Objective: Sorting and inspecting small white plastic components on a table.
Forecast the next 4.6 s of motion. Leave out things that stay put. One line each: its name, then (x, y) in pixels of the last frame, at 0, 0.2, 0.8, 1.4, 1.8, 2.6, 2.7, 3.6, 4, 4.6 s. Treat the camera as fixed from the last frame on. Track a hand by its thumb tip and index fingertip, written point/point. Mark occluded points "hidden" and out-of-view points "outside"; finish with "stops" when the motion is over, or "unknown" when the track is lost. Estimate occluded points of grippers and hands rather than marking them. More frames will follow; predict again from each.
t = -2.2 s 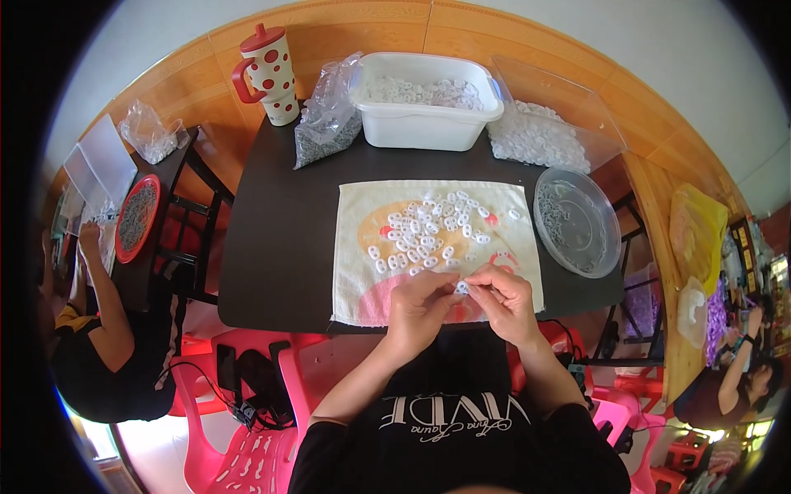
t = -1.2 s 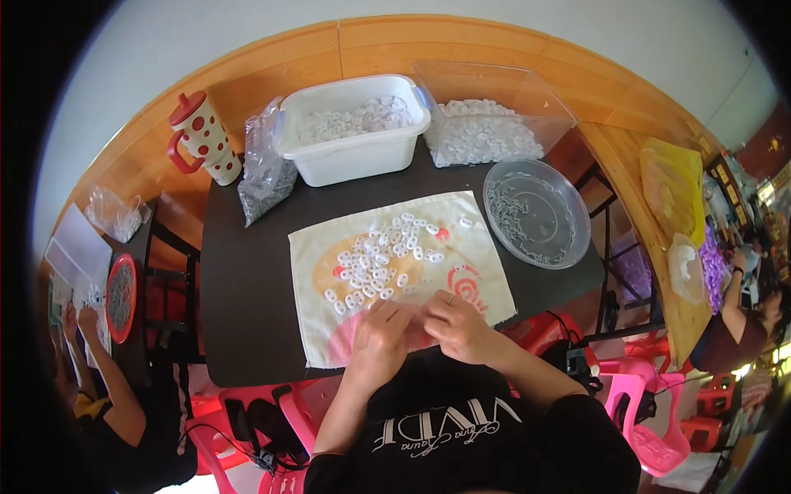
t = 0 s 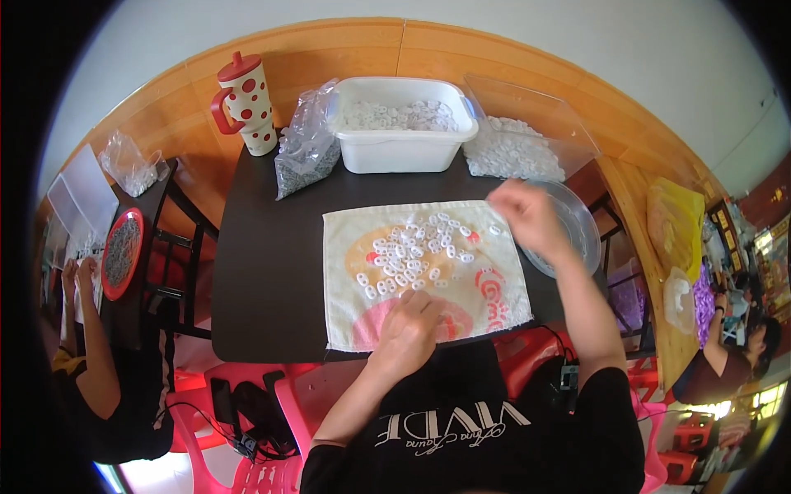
small white oval plastic component: hidden hidden hidden hidden (483, 283) (472, 299) (473, 300) (450, 308) (450, 306) (443, 309)
left hand: (437, 319)/(442, 308) (437, 319)/(441, 310) (438, 318)/(441, 308) (447, 300)/(455, 284) (440, 302)/(447, 292) (444, 303)/(453, 293) (442, 305)/(449, 297) (444, 313)/(449, 310) (446, 309)/(449, 299) (442, 308)/(441, 299)
right hand: (499, 203)/(496, 200) (466, 253)/(461, 246) (472, 266)/(469, 262) (474, 284)/(475, 281) (486, 290)/(488, 290) (477, 300)/(473, 291) (477, 299)/(474, 290) (554, 235)/(550, 230) (557, 232)/(549, 227) (456, 305)/(457, 303)

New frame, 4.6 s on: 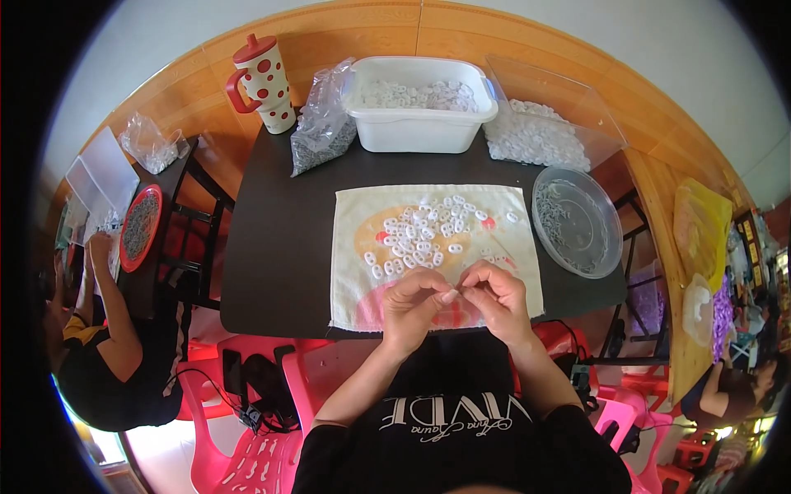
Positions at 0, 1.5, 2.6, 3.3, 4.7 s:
left hand: (449, 293)/(448, 284) (449, 294)/(457, 279) (449, 294)/(454, 277) (448, 290)/(454, 283) (453, 300)/(456, 269)

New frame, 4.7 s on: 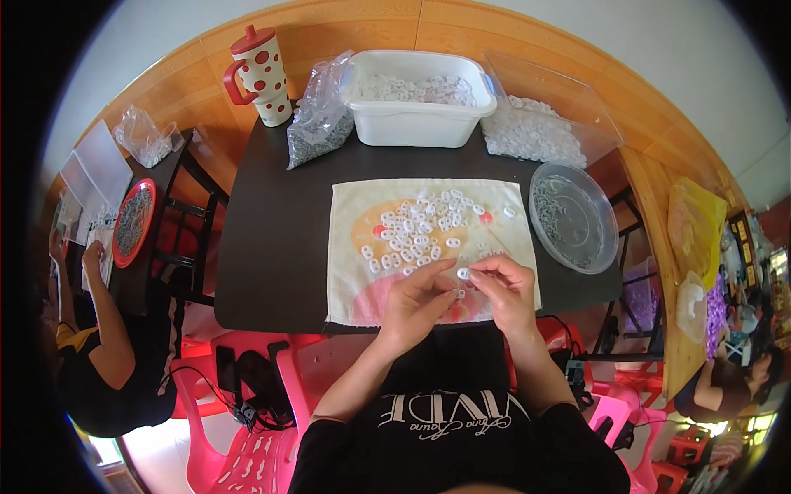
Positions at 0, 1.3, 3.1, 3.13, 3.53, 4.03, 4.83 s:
small white oval plastic component: (460, 294) (457, 290) (449, 291) (449, 291) (450, 292) (486, 238) (546, 138)
left hand: (452, 294)/(455, 263) (447, 294)/(455, 276) (437, 294)/(450, 274) (437, 295)/(450, 274) (437, 297)/(449, 280) (432, 306)/(446, 297) (445, 305)/(450, 291)
right hand: (472, 274)/(471, 269) (464, 287)/(461, 285) (470, 294)/(458, 291) (469, 294)/(458, 291) (468, 295)/(457, 293) (459, 312)/(462, 308) (554, 151)/(556, 149)

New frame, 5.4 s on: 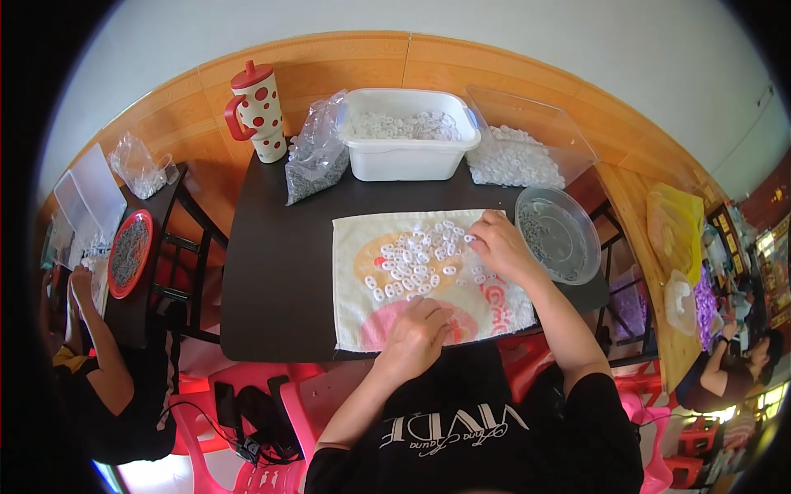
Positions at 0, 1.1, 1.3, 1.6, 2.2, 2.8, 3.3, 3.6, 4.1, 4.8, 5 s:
small white oval plastic component: hidden hidden hidden hidden (462, 280) (465, 299) (462, 302) (461, 301) (461, 304) (449, 301) (430, 288)
left hand: (448, 327)/(451, 313) (447, 321)/(455, 313) (446, 315)/(454, 309) (451, 264)/(454, 255) (460, 272)/(465, 267) (458, 304)/(466, 295) (456, 306)/(463, 297) (455, 306)/(461, 297) (455, 309)/(460, 300) (443, 305)/(449, 295) (426, 294)/(429, 278)
right hand: (477, 240)/(476, 236) (552, 257)/(547, 251) (554, 254)/(547, 249) (545, 251)/(543, 248) (505, 281)/(504, 280) (476, 294)/(478, 294) (471, 298)/(474, 297) (477, 295)/(475, 289) (471, 295)/(469, 290) (464, 299)/(464, 290) (478, 289)/(473, 284)

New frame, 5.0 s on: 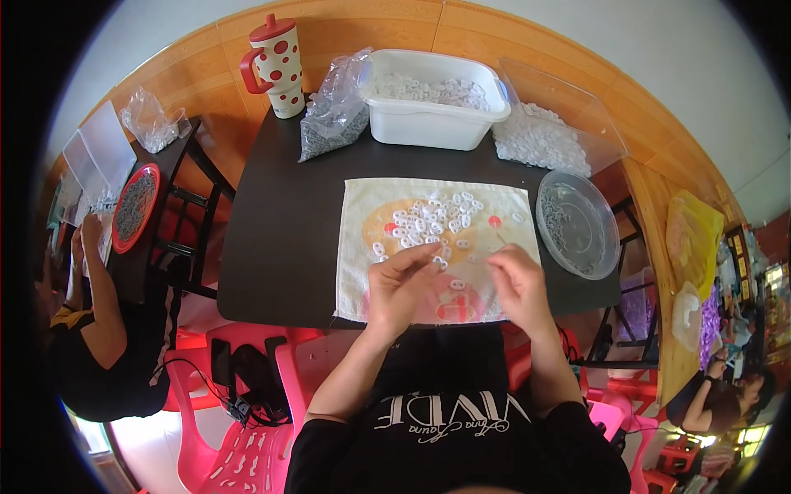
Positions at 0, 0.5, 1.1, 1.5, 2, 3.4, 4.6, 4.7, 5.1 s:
small white oval plastic component: (440, 262) (445, 272) (461, 289) (460, 290) (461, 289) (458, 285) hidden hidden hidden
small white oval plastic cap: (457, 284) (467, 279) (478, 273) (467, 275) (459, 280) (458, 283) hidden hidden hidden
left hand: (435, 268)/(440, 251) (437, 277)/(441, 263) (454, 294)/(459, 267) (457, 293)/(461, 267) (453, 292)/(457, 266) (445, 294)/(457, 272) (440, 293)/(456, 280) (441, 293)/(456, 280) (439, 306)/(452, 292)
right hand: (490, 269)/(486, 263) (469, 294)/(464, 291) (482, 273)/(480, 269) (473, 274)/(470, 271) (467, 281)/(463, 278) (471, 287)/(467, 284) (477, 295)/(461, 288) (476, 295)/(461, 289) (466, 311)/(462, 305)

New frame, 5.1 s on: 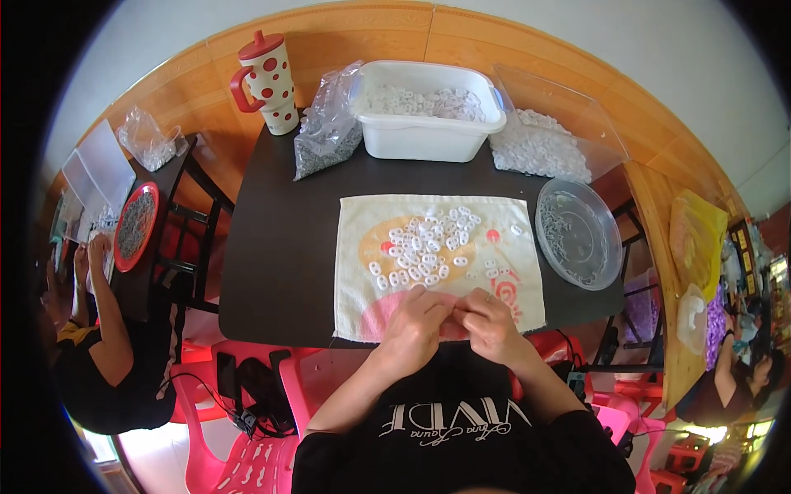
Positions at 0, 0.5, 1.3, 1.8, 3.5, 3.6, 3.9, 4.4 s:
left hand: (438, 321)/(451, 308) (436, 323)/(447, 311) (442, 319)/(452, 306) (448, 312)/(452, 306) (445, 289)/(451, 278) (446, 294)/(452, 283) (438, 295)/(443, 283) (444, 292)/(449, 273)
right hand: (466, 325)/(462, 320) (462, 328)/(461, 322) (558, 156)/(555, 155) (464, 241)/(458, 235) (588, 236)/(587, 229) (585, 237)/(583, 228) (566, 257)/(566, 256) (560, 259)/(557, 257)

